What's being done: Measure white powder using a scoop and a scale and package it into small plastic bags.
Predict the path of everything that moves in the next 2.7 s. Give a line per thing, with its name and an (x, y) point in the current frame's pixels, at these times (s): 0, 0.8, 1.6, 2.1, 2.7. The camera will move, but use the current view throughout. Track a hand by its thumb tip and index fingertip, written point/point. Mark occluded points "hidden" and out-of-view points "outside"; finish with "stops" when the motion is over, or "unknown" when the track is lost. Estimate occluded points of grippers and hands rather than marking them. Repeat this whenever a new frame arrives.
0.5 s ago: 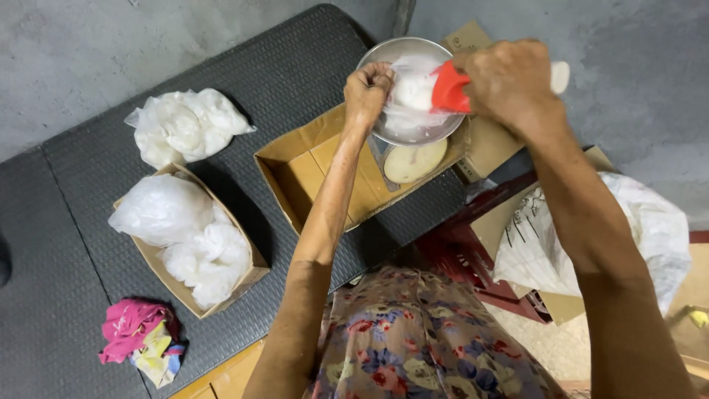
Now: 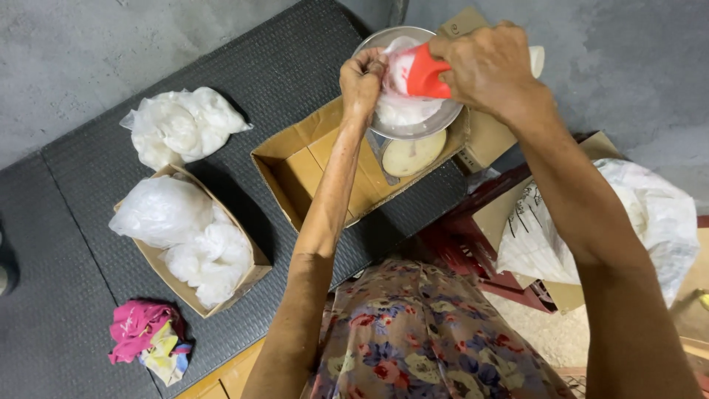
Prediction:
red plastic scoop: (432, 71) (461, 70) (463, 88) (470, 88) (469, 74)
small clear plastic bag of white powder: (403, 93) (415, 91) (417, 88) (426, 89) (419, 90)
left hand: (383, 58)/(388, 53) (395, 66)/(400, 60) (412, 89)/(416, 80) (417, 100)/(450, 77) (399, 86)/(425, 62)
right hand: (444, 73)/(437, 55) (476, 69)/(463, 55) (485, 98)/(486, 81) (482, 94)/(476, 77) (495, 85)/(486, 74)

